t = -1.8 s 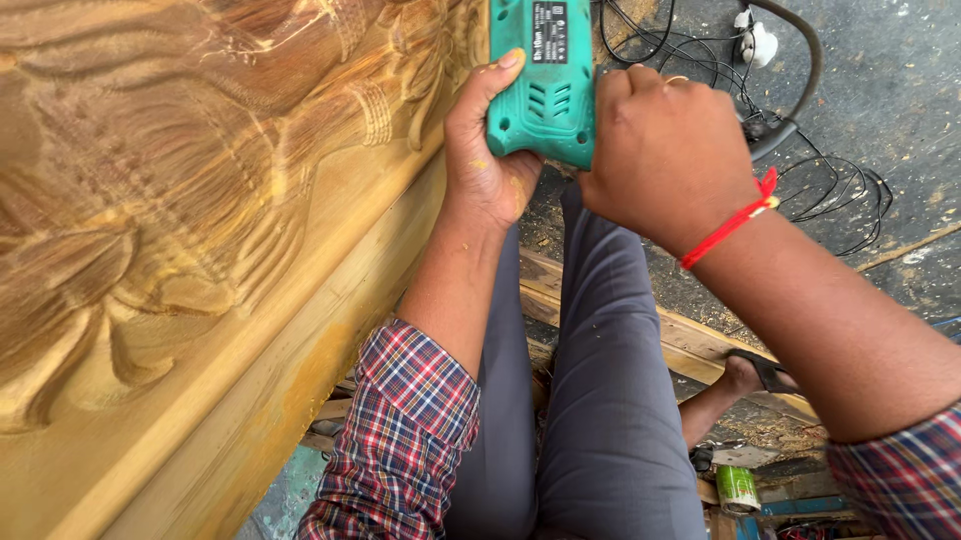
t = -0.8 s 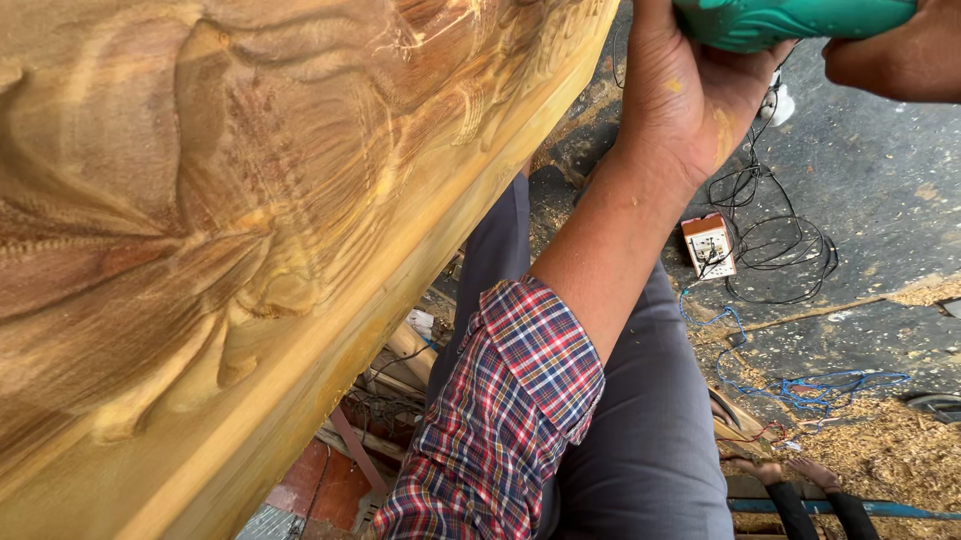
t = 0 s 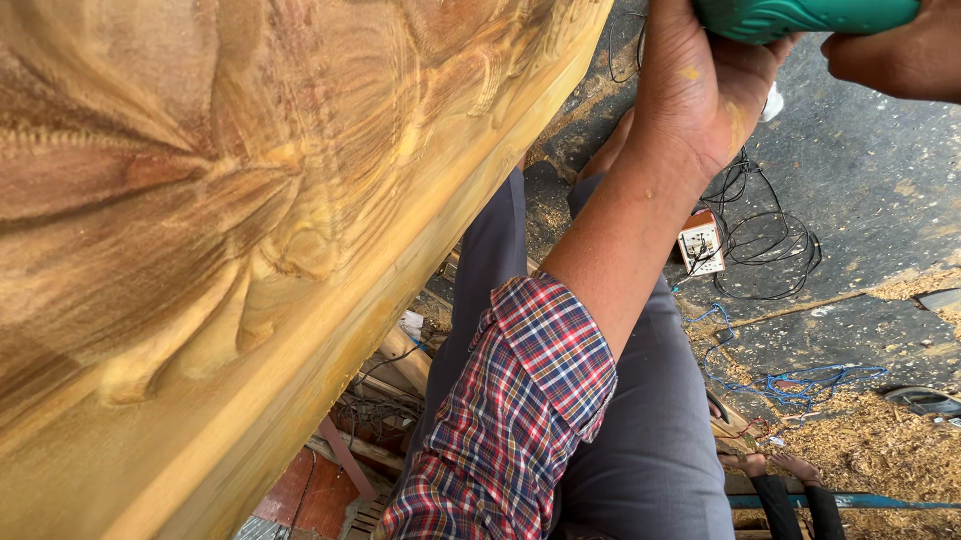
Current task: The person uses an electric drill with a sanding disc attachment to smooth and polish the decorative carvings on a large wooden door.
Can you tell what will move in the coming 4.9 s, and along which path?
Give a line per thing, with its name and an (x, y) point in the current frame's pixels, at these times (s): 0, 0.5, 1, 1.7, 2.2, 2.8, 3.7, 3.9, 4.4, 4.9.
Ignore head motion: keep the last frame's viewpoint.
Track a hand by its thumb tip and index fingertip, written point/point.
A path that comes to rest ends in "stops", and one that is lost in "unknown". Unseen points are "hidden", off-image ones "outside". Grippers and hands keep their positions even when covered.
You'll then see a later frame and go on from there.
teal electric drill with sanding disc: (788, 12) (783, 18) (796, 51) (716, 116) (731, 107) (738, 93) (740, 98) (743, 86) (750, 96) (751, 115)
right hand: (825, 61)/(822, 50) (802, 80)/(804, 55) (789, 121)/(803, 92) (681, 211)/(721, 184) (683, 209)/(729, 181) (686, 205)/(731, 173) (689, 209)/(731, 176) (681, 201)/(724, 174) (693, 204)/(731, 171) (702, 212)/(728, 184)

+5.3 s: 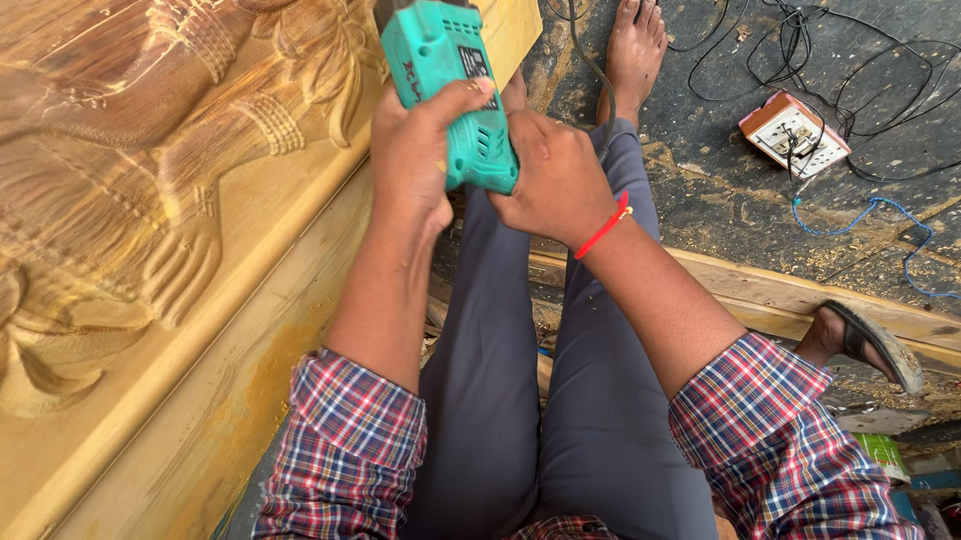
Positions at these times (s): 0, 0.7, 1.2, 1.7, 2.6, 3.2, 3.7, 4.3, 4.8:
teal electric drill with sanding disc: (446, 78) (394, 85) (403, 107) (460, 108) (484, 60) (479, 9) (490, 37) outside outside
left hand: (481, 88)/(475, 75) (403, 87)/(414, 82) (415, 120)/(423, 107) (475, 113)/(481, 104) (499, 63)/(500, 61) (486, 6)/(498, 12) (502, 34)/(508, 41) outside outside
right hand: (493, 179)/(510, 142) (439, 194)/(469, 159) (455, 220)/(482, 173) (485, 201)/(507, 165) (499, 155)/(523, 127) (505, 100)/(528, 74) (511, 129)/(537, 104) (489, 90)/(510, 60) (504, 94)/(520, 62)

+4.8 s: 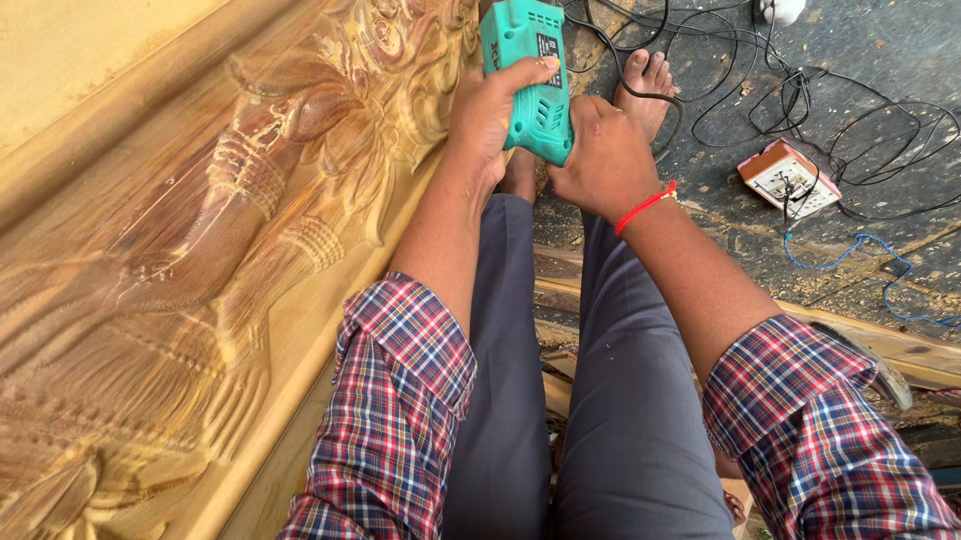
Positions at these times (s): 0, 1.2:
teal electric drill with sanding disc: (527, 63) (485, 107)
left hand: (547, 66)/(551, 64) (520, 120)/(503, 102)
right hand: (555, 153)/(574, 125) (523, 207)/(540, 165)

